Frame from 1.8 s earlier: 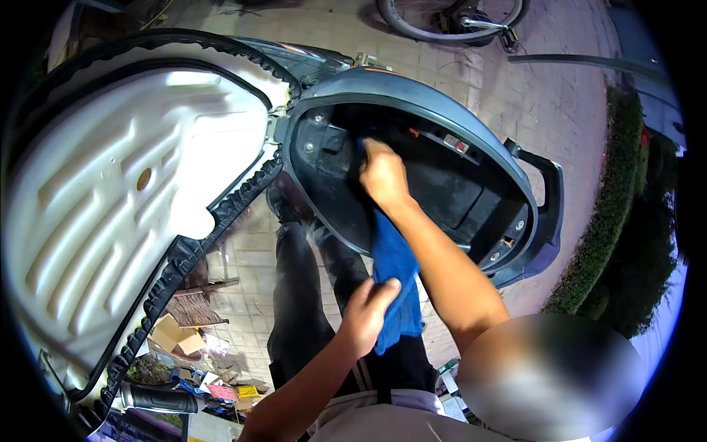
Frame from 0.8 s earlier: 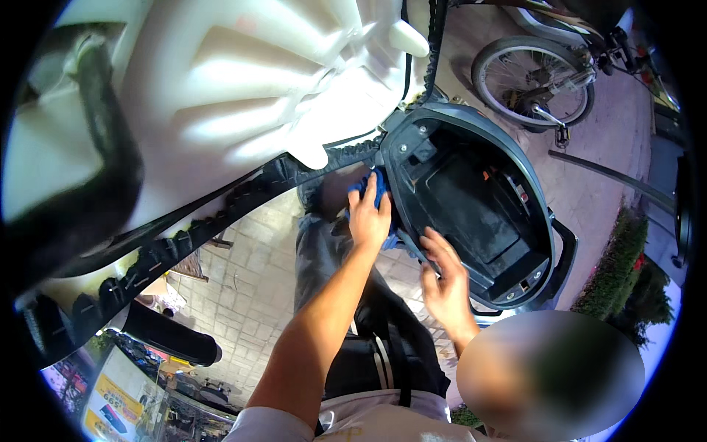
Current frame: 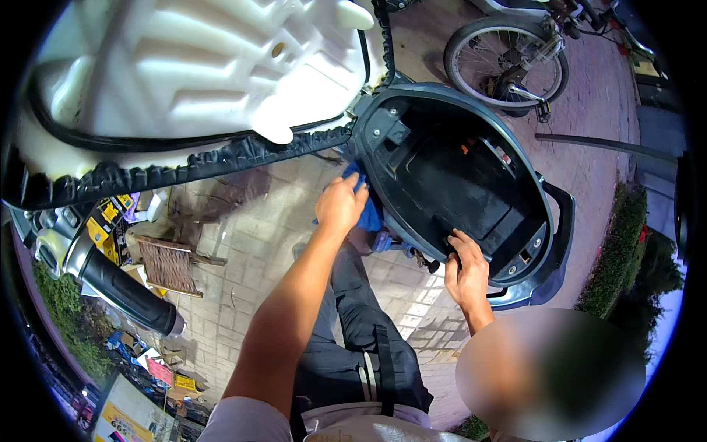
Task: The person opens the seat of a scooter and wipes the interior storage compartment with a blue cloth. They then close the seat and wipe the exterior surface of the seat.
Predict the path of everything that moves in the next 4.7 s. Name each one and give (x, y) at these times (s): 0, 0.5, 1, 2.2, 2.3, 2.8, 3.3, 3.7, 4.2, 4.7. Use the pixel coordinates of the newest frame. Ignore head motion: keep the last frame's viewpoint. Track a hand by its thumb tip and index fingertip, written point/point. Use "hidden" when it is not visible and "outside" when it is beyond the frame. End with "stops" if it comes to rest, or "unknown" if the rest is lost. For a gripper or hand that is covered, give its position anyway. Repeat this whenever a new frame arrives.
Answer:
blue cloth: (368, 207) (379, 220) (428, 286) (430, 70) (405, 69) (419, 82) (423, 76) (432, 72) (443, 81) (585, 187)
black scooter seat with white underside: (215, 72) (215, 72) (215, 72) (215, 100) (213, 101) (212, 102) (212, 106) (212, 110) (212, 113) (219, 91)
left hand: (362, 182)/(351, 173) (371, 195)/(363, 182) (420, 285)/(427, 287) unknown
right hand: (457, 257)/(454, 241) (455, 254)/(452, 235) (443, 310)/(467, 275) (398, 99)/(391, 100) (401, 101)/(393, 102) (381, 94)/(374, 89) (448, 107)/(430, 112) (451, 105)/(444, 111) (446, 109)/(435, 104) (600, 203)/(592, 197)

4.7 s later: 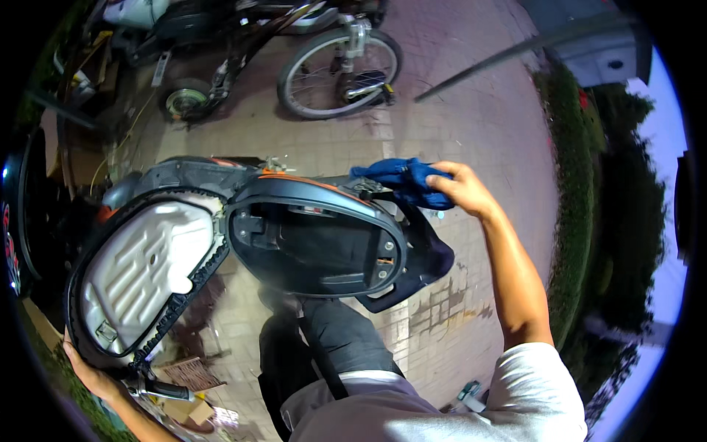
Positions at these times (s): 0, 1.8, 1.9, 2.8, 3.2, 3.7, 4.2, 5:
blue cloth: (409, 180) (399, 263) (401, 259) (316, 272) (342, 380) (331, 337) (307, 282) (336, 282)
black scooter seat with white underside: (146, 274) (132, 252) (135, 252) (203, 260) (304, 249) (305, 255) stops
left hand: (63, 343)/(65, 317) (53, 316)/(51, 297) (54, 316)/(54, 294) (275, 383)/(249, 356) (409, 291)/(418, 266) (349, 369)/(335, 340) (302, 290)/(308, 281) (325, 281)/(318, 277)
right hand: (432, 185)/(427, 179) (388, 282)/(415, 256) (386, 280)/(413, 257) (334, 304)/(337, 299) (346, 402)/(342, 394) (346, 355)/(339, 351) (341, 240)/(333, 220) (338, 243)/(329, 223)

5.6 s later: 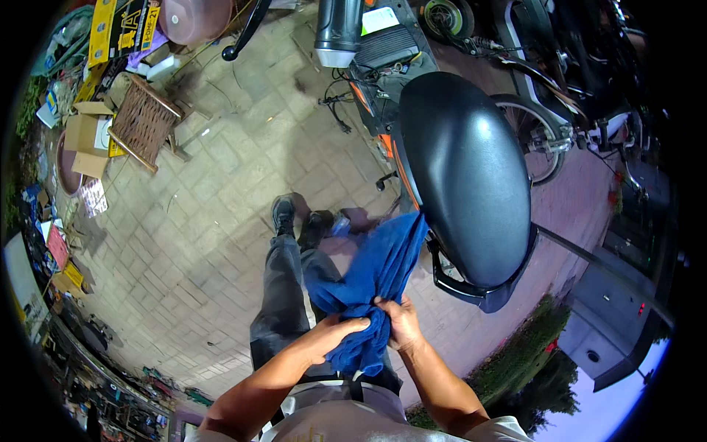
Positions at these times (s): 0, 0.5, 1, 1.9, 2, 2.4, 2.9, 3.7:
blue cloth: (371, 285) (435, 347) (506, 353) (488, 239) (492, 240) (490, 249) (499, 244) (492, 188)
left hand: (370, 323)/(372, 317) (340, 321)/(342, 312) (446, 170)/(435, 148) (509, 236)/(510, 227) (511, 235)/(511, 228) (510, 236)/(510, 229) (511, 242)/(512, 236) (505, 249)/(509, 238)
right hand: (378, 301)/(376, 291) (455, 368)/(458, 350) (515, 366)/(519, 356) (494, 246)/(473, 239) (497, 238)/(479, 230) (495, 251)/(474, 251) (505, 234)/(484, 237) (500, 186)/(479, 189)

